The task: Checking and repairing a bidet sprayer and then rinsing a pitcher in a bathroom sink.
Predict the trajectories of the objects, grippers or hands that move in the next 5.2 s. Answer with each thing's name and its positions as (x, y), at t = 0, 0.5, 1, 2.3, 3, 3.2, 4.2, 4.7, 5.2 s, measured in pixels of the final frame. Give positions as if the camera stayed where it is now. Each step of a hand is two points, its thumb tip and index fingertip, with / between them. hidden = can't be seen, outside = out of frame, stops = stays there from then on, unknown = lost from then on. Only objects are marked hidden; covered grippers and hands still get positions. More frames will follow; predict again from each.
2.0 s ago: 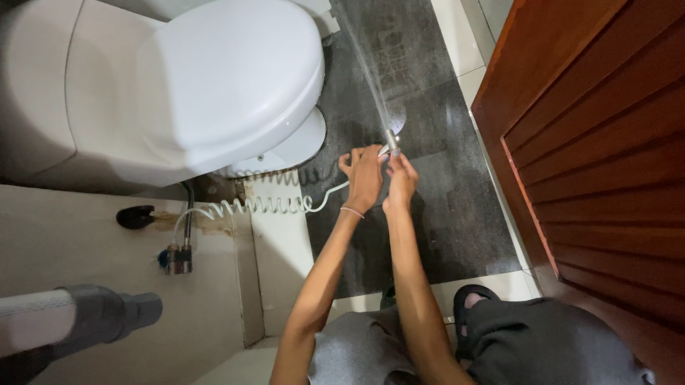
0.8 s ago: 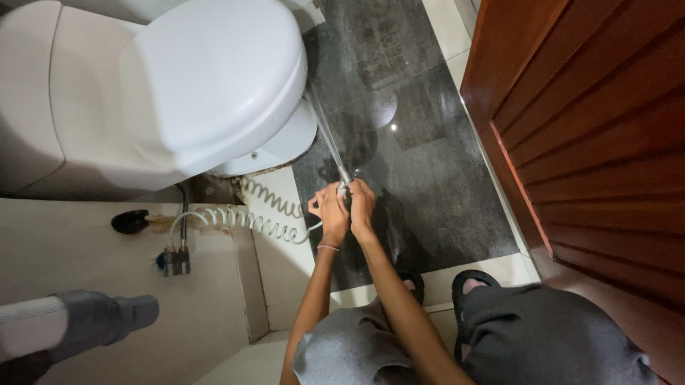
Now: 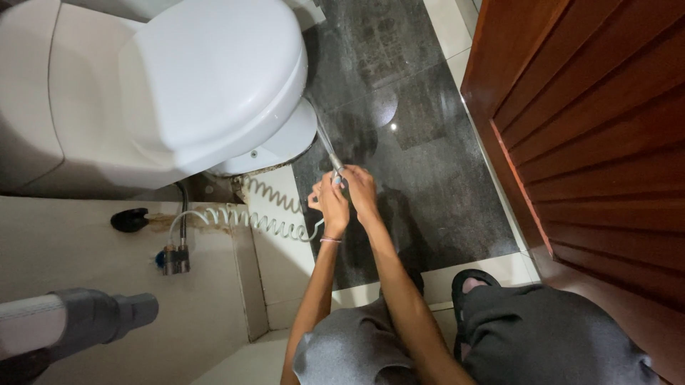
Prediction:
chrome bidet sprayer with coiled hose: (337, 171) (361, 157) (357, 157) (410, 136) (378, 140) (365, 154) (353, 227) (320, 257) (382, 233)
left hand: (336, 181)/(339, 172) (358, 168)/(360, 163) (356, 171)/(358, 163) (396, 148)/(402, 141) (369, 155)/(372, 144) (357, 168)/(360, 158) (345, 229)/(348, 225) (315, 259)/(316, 259) (374, 236)/(374, 232)
right hand: (345, 170)/(341, 169) (368, 160)/(363, 159) (365, 162)/(360, 159) (419, 147)/(412, 142) (389, 150)/(384, 144) (374, 161)/(371, 155) (421, 165)/(418, 157) (399, 176)/(395, 169) (413, 175)/(409, 169)

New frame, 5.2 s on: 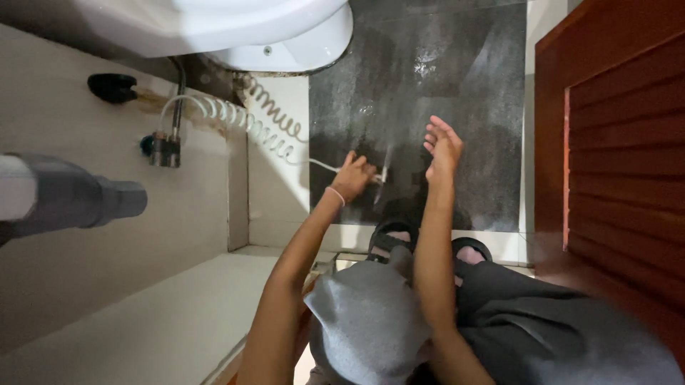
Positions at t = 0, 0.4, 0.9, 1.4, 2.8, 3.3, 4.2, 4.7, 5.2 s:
chrome bidet sprayer with coiled hose: (379, 178) (353, 153) (445, 179) (479, 139) (367, 68) (393, 48) (448, 21) (469, 1) (480, 3)
left hand: (370, 178)/(370, 174) (349, 149)/(345, 146) (437, 178)/(439, 171) (472, 144)/(470, 135) (355, 79)/(362, 67) (381, 59)/(386, 49) (425, 37)/(442, 17) (440, 27)/outside (443, 31)/outside
right hand: (435, 126)/(433, 118) (443, 129)/(439, 120) (486, 141)/(489, 131) (513, 146)/(522, 134) (366, 73)/(358, 79) (394, 53)/(383, 53) (443, 36)/(433, 34) (464, 17)/(450, 10) (475, 16)/(459, 10)

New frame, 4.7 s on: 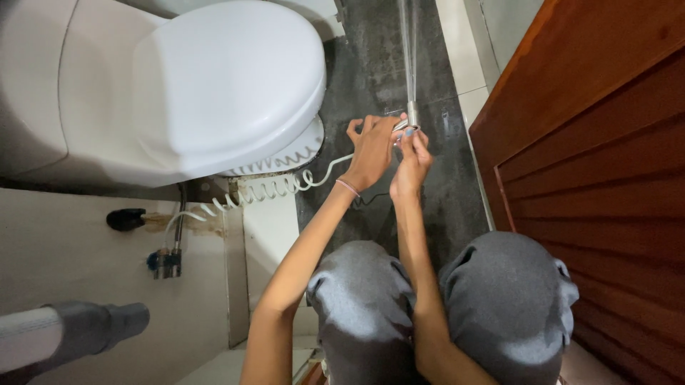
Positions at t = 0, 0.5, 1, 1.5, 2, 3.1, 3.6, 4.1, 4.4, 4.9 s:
chrome bidet sprayer with coiled hose: (409, 120) (417, 120) (419, 119) (378, 135) (343, 166) (346, 163) (354, 159) (367, 154) (373, 153) (402, 152)
left hand: (392, 138)/(403, 119) (395, 141)/(411, 116) (399, 143)/(413, 115) (367, 148)/(372, 136) (337, 176)/(342, 166) (341, 175)/(345, 163) (348, 168)/(349, 156) (359, 166)/(363, 156) (367, 162)/(370, 156) (390, 161)/(395, 154)
right hand: (408, 131)/(397, 127) (416, 129)/(404, 126) (417, 130)/(409, 122) (378, 146)/(373, 140) (345, 172)/(342, 164) (348, 168)/(346, 162) (354, 162)/(350, 157) (368, 159)/(364, 155) (373, 158)/(370, 157) (402, 158)/(403, 154)

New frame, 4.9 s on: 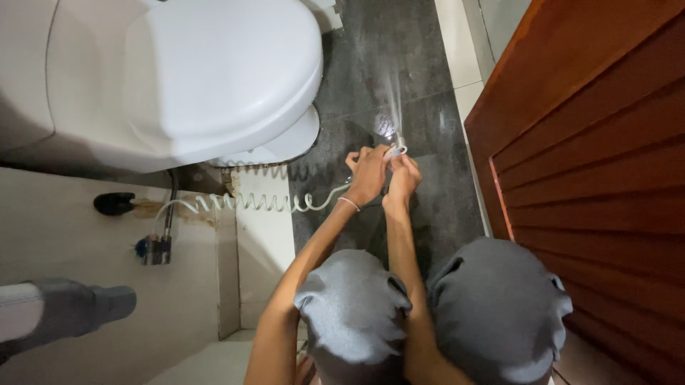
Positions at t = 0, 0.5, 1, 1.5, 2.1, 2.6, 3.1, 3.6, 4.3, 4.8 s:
chrome bidet sprayer with coiled hose: (397, 149) (375, 142) (328, 137) (169, 189) hidden hidden hidden hidden (82, 209) (82, 209)
left hand: (386, 157)/(390, 151) (367, 156)/(372, 145) (339, 154)/(335, 134) (213, 196)/(192, 182) (228, 236)/(204, 225) (224, 244)/(202, 230) (226, 244)/(204, 231) (229, 230)/(209, 217) (328, 126)/(317, 103) (337, 81)/(333, 63)
right hand: (397, 154)/(398, 151) (380, 148)/(376, 143) (339, 144)/(339, 130) (187, 187)/(171, 172) (135, 181)/(120, 180) (156, 194)/(132, 188) (129, 198)/(106, 185) (133, 196)/(110, 162) (357, 60)/(357, 27) (392, 28)/(385, 13)

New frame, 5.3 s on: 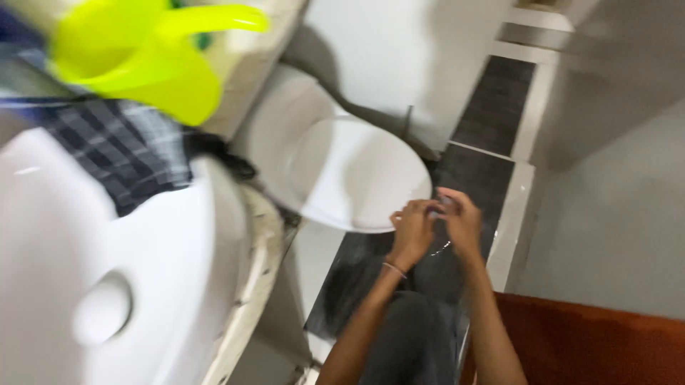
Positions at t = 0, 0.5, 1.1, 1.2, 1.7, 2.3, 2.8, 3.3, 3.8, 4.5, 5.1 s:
lime green plastic pitcher: (134, 53) (134, 53) (134, 53) (134, 53) (134, 53) (169, 54) (184, 49) (308, 35) (401, 5) outside (425, 6)
black checkered cloth: (123, 150) (123, 150) (222, 162) (201, 154) (198, 164) (171, 172) (197, 188) stops
left hand: (433, 216)/(439, 209) (433, 214)/(440, 178) (175, 171)/(145, 174) (178, 166)/(149, 169) (138, 175)/(111, 175) (249, 112)/(210, 77) (240, 125)/(224, 68) (257, 77)/(242, 22) (314, 29)/(315, 19) (375, 3)/outside (359, 67)/(365, 58)
right hand: (445, 197)/(441, 189) (494, 179)/(487, 171) (249, 144)/(196, 73) (260, 135)/(205, 88) (244, 169)/(190, 149) (189, 48)/(228, 75) (222, 60)/(254, 74) (340, 68)/(361, 92) (404, 32)/(422, 52) outside/(457, 3) (422, 27)/(431, 45)

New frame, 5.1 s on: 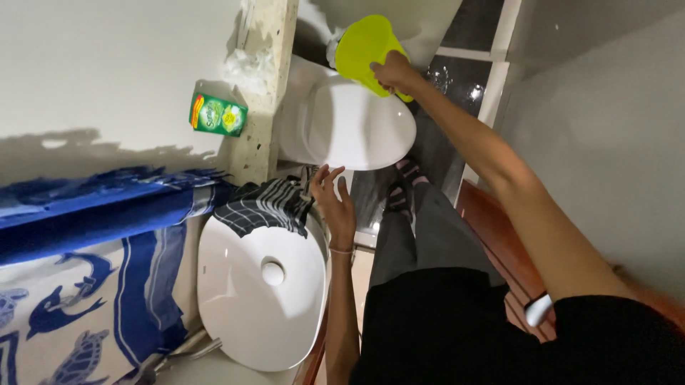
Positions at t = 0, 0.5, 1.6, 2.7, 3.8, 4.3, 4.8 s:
lime green plastic pitcher: (369, 53) (428, 87) (498, 141) (561, 84) outside outside outside
left hand: (342, 180)/(343, 171) (361, 195)/(365, 185) (388, 188)/(393, 180) (445, 84)/(449, 78) outside outside outside
right hand: (371, 65)/(380, 77) (433, 104)/(433, 118) (491, 146)/(486, 156) (548, 101)/(539, 117) (572, 6)/(568, 27) outside/(577, 16) (535, 7)/(531, 23)

